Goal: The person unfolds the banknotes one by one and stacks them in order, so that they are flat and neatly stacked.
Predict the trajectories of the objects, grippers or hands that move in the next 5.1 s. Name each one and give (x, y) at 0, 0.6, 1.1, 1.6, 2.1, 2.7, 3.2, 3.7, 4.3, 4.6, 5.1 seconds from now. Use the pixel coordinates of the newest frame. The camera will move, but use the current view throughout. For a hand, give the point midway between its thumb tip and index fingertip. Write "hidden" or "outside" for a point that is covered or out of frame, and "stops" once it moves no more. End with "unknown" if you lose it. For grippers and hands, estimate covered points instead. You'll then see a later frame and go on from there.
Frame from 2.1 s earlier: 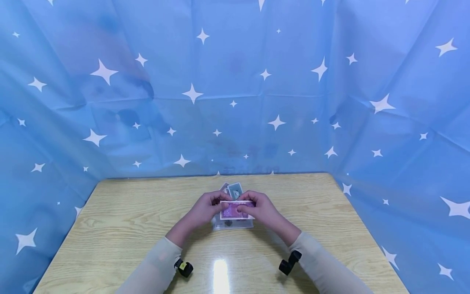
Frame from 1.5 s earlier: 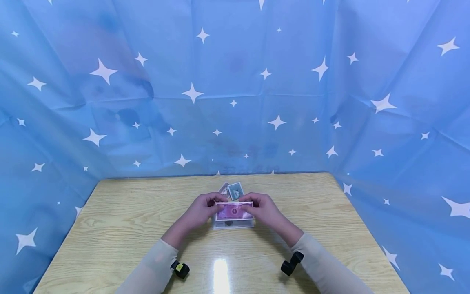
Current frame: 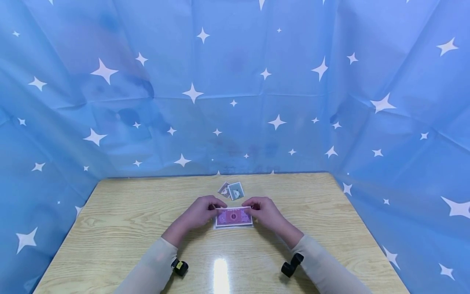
left hand: (230, 210) (229, 210) (229, 213) (228, 213) (228, 213) (231, 204) (237, 185) (238, 190) (238, 192) (238, 192) (240, 189)
right hand: (249, 209) (249, 210) (247, 212) (248, 212) (248, 212) (250, 203) (246, 196) stops

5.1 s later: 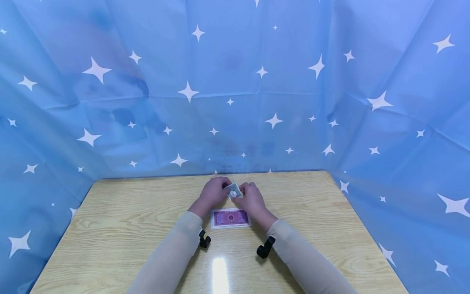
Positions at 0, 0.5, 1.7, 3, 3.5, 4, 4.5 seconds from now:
gray-green banknote: (234, 190) (234, 190) (234, 192) (232, 199) stops

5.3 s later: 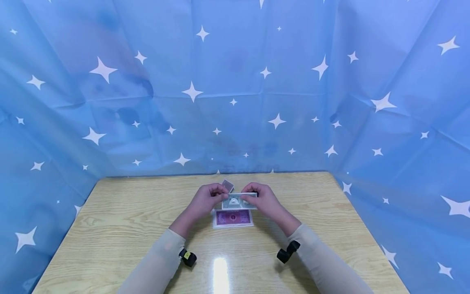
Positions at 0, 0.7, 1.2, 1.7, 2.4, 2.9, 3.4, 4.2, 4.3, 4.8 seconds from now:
gray-green banknote: (239, 201) (236, 202) (235, 204) (235, 211) (233, 216) stops
left hand: (234, 195) (230, 198) (230, 200) (229, 206) (229, 211) (228, 212) (228, 212) (228, 212) (228, 211) (227, 202)
right hand: (247, 196) (250, 197) (250, 198) (249, 205) (247, 211) (248, 211) (247, 212) (248, 211) (248, 211) (247, 202)

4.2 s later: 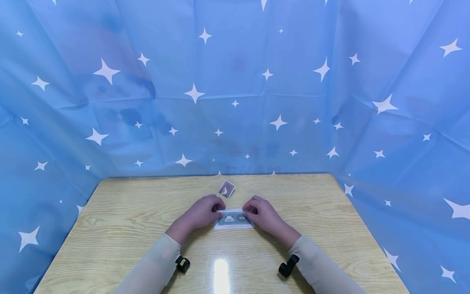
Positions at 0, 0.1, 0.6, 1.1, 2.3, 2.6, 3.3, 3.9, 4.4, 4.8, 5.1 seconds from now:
left hand: (229, 213) (229, 212) (228, 203) (228, 189) (230, 190) (232, 190) stops
right hand: (249, 213) (249, 212) (248, 203) (240, 188) (236, 191) (236, 190) (241, 187) (243, 183) (244, 190) (243, 185) (241, 186)

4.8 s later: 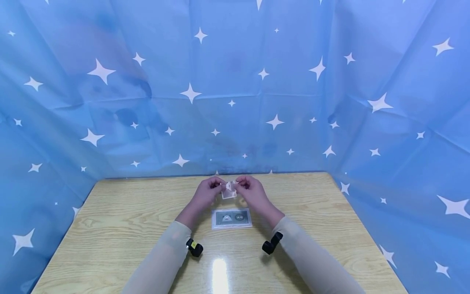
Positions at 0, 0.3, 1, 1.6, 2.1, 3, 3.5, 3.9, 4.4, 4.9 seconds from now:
brownish-mauve banknote: (229, 189) (230, 191) (233, 188) (230, 189) (232, 192) (231, 196) (229, 195) (231, 197) (235, 198) (233, 202)
left hand: (231, 186) (232, 188) (232, 192) (231, 187) (232, 189) (236, 190) (234, 190) (235, 192) (232, 192) (231, 196)
right hand: (240, 185) (238, 186) (242, 185) (241, 193) (242, 188) (240, 191) (240, 191) (242, 194) stops

